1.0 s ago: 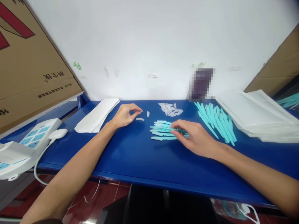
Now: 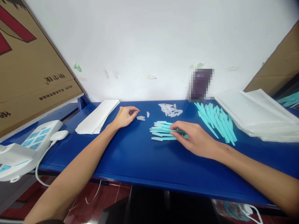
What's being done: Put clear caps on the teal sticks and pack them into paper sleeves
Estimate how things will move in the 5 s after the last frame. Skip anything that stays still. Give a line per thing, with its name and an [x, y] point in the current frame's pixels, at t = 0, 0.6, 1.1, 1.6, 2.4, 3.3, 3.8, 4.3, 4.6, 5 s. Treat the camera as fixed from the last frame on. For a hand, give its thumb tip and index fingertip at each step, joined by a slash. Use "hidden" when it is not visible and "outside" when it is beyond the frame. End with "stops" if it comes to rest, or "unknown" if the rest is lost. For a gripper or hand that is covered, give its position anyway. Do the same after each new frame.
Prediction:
clear cap: [141, 119] [141, 122] [138, 125] [141, 125] hidden hidden hidden hidden hidden hidden
clear cap: [142, 116] [142, 116] [142, 116] [142, 116] [143, 116] [143, 117] [152, 114] stops
pair of teal sticks: hidden hidden [167, 124] [167, 124] [170, 124] [170, 121] [171, 119] stops
left hand: [138, 113]/[139, 113] [141, 122]/[140, 121] [138, 112]/[137, 114] [142, 126]/[140, 125] [143, 116]/[143, 116] [144, 118]/[144, 118] [153, 117]/[149, 116] [153, 117]/[152, 115] [153, 116]/[152, 114] [153, 115]/[154, 112]
right hand: [173, 133]/[171, 133] [173, 133]/[171, 133] [174, 128]/[174, 128] [176, 127]/[173, 128] [175, 128]/[174, 129] [177, 124]/[172, 121] [177, 123]/[171, 118] stops

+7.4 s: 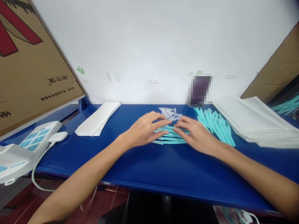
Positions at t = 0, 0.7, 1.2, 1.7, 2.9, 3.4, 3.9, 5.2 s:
bunch of teal sticks: [171, 136] [170, 136] [161, 138] [189, 120] hidden hidden hidden hidden
white paper sleeve: [99, 118] [99, 118] [98, 119] [96, 94] [194, 95] outside [248, 115] [248, 115]
right hand: [174, 130]/[173, 133] [174, 148]/[169, 124] [170, 146]/[169, 140] [174, 125]/[181, 131] unknown

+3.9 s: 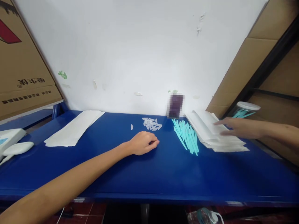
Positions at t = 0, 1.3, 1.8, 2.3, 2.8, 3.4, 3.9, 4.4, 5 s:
small bunch of teal sticks: hidden [176, 138] [179, 154] [168, 154] [166, 160] [151, 154] [146, 153] [150, 150] [154, 151]
left hand: [158, 142]/[154, 148] [137, 129]/[135, 136] [150, 147]/[156, 139] [154, 146]/[163, 142] [159, 154]/[161, 153] [132, 125]/[131, 129] [132, 130]/[135, 128] [135, 135]/[136, 131] [148, 158]/[153, 150]
right hand: [217, 130]/[213, 126] [173, 137]/[179, 138] [180, 155]/[185, 157] [173, 156]/[178, 161] [183, 141]/[186, 147] [152, 147]/[156, 147] [153, 156]/[158, 157] [154, 154]/[160, 155] [180, 129]/[188, 134]

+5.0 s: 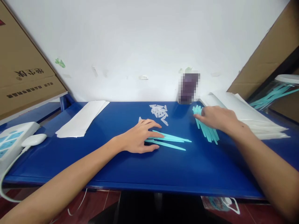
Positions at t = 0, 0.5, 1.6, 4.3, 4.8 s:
few teal sticks: hidden [197, 117] [166, 129] [166, 132] [166, 132]
left hand: [159, 148]/[165, 139] [157, 147]/[165, 132] [155, 147]/[160, 136] [151, 138]/[157, 126] [146, 130]/[150, 122]
right hand: [194, 114]/[204, 120] [195, 119]/[203, 124] [171, 131]/[164, 129] [185, 115]/[196, 119] [189, 122]/[198, 125]

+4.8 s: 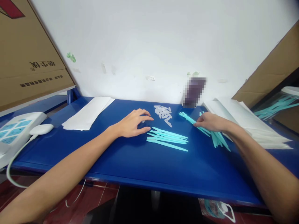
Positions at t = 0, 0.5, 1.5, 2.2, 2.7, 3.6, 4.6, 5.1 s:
clear cap: hidden hidden [147, 121] [148, 121] [152, 118] [156, 121] hidden hidden
small bunch of teal sticks: [194, 123] [191, 121] [165, 132] [168, 134] stops
teal stick: hidden hidden hidden [167, 125] [172, 121] [170, 124] [169, 126] [167, 128]
left hand: [151, 129]/[154, 121] [155, 132]/[157, 131] [147, 121]/[149, 120] [147, 121]/[147, 122] [150, 118]/[152, 118] [155, 120]/[158, 120] [161, 117]/[158, 121] [166, 124]/[164, 122]
right hand: [192, 125]/[201, 129] [188, 124]/[200, 126] [172, 134]/[172, 136] [174, 129]/[173, 133] [178, 122]/[172, 121] [175, 122]/[170, 123] [167, 124]/[169, 126] [166, 133]/[168, 136]

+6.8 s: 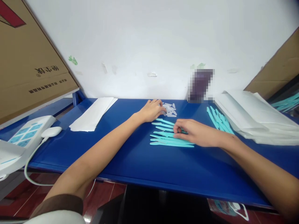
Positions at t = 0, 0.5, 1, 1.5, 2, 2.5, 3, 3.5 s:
teal stick: [171, 133] [172, 118] [176, 113] [174, 113] [175, 124] [172, 123] stops
teal stick: hidden hidden hidden hidden hidden [175, 128] [180, 109] [178, 113]
clear cap: hidden hidden hidden hidden hidden [154, 113] [148, 112] [158, 108]
left hand: [162, 112]/[165, 113] [155, 114]/[156, 114] [157, 111]/[157, 111] [159, 111]/[159, 111] [160, 116]/[160, 116] [153, 112]/[156, 113] [146, 115]/[149, 112] [156, 106]/[154, 103]
right hand: [173, 135]/[177, 136] [178, 120]/[178, 122] [181, 114]/[176, 114] [180, 114]/[177, 117] [181, 126]/[186, 128] [179, 128]/[180, 131] [185, 112]/[183, 114] [182, 116]/[182, 117]

